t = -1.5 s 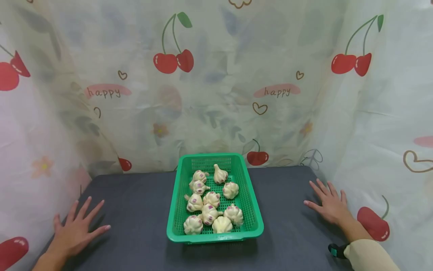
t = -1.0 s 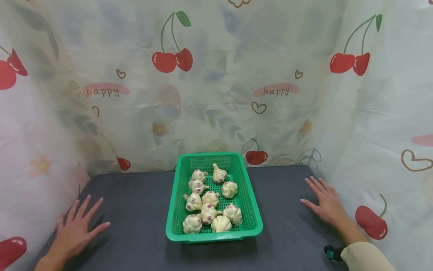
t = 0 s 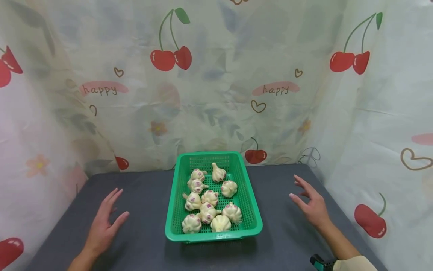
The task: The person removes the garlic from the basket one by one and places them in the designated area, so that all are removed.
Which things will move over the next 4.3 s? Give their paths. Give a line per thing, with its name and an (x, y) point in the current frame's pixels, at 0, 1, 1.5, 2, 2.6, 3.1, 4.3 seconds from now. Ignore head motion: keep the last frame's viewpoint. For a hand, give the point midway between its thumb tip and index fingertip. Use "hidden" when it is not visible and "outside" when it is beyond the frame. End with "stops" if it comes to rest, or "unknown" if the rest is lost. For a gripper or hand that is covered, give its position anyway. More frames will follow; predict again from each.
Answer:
left hand: (129, 198) (155, 189) (166, 191) (170, 193) (176, 195) (180, 198) (179, 199)
right hand: (291, 184) (263, 167) (248, 159) (233, 158) (217, 167) (211, 177) (208, 196)

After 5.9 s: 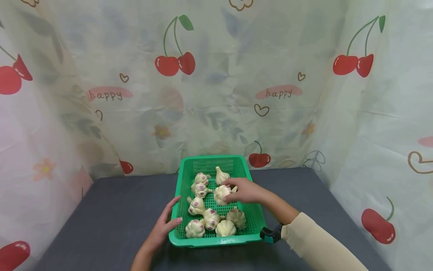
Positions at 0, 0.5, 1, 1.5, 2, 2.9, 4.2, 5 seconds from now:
white garlic bulb with purple streaks: (223, 195) (235, 190) (254, 183) (266, 186) (269, 188) (264, 181) (259, 177) (260, 178)
right hand: (222, 190) (236, 185) (254, 179) (267, 183) (269, 186) (264, 179) (263, 177) (265, 160)

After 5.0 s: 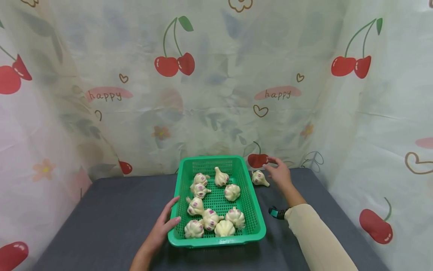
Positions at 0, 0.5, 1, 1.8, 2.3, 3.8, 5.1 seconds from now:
white garlic bulb with long stem: (221, 178) (221, 178) (221, 178) (221, 178) (221, 178) (219, 182) (217, 186)
right hand: (264, 160) (254, 152) (240, 149) (225, 159) (218, 171) (215, 182) (214, 182)

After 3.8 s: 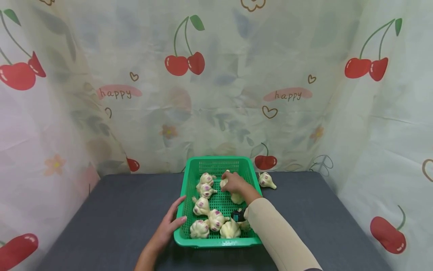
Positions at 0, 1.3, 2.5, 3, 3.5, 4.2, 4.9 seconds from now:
white garlic bulb with long stem: (225, 183) (223, 186) (230, 164) (241, 159) (256, 156) (274, 161) (286, 177)
right hand: (221, 182) (220, 182) (229, 162) (241, 157) (255, 154) (274, 158) (285, 172)

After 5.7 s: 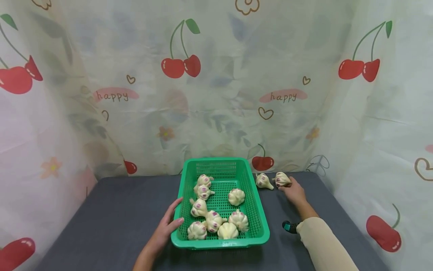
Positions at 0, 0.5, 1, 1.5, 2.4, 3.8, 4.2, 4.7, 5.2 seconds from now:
right hand: (281, 181) (281, 184) (285, 180) (281, 177) (263, 161) (221, 175) (214, 184) (210, 196) (209, 210)

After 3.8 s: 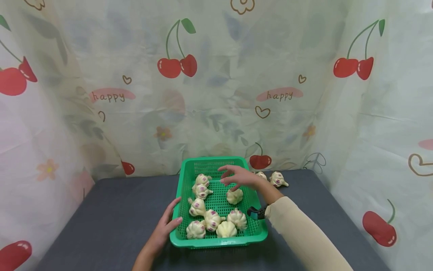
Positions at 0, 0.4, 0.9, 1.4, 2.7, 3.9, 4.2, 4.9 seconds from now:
white garlic bulb with purple patches: (212, 220) (212, 220) (212, 220) (212, 220) (215, 205) (232, 172) (238, 166) (255, 162)
right hand: (219, 174) (212, 183) (208, 195) (207, 210) (212, 199) (231, 167) (239, 162) (254, 158)

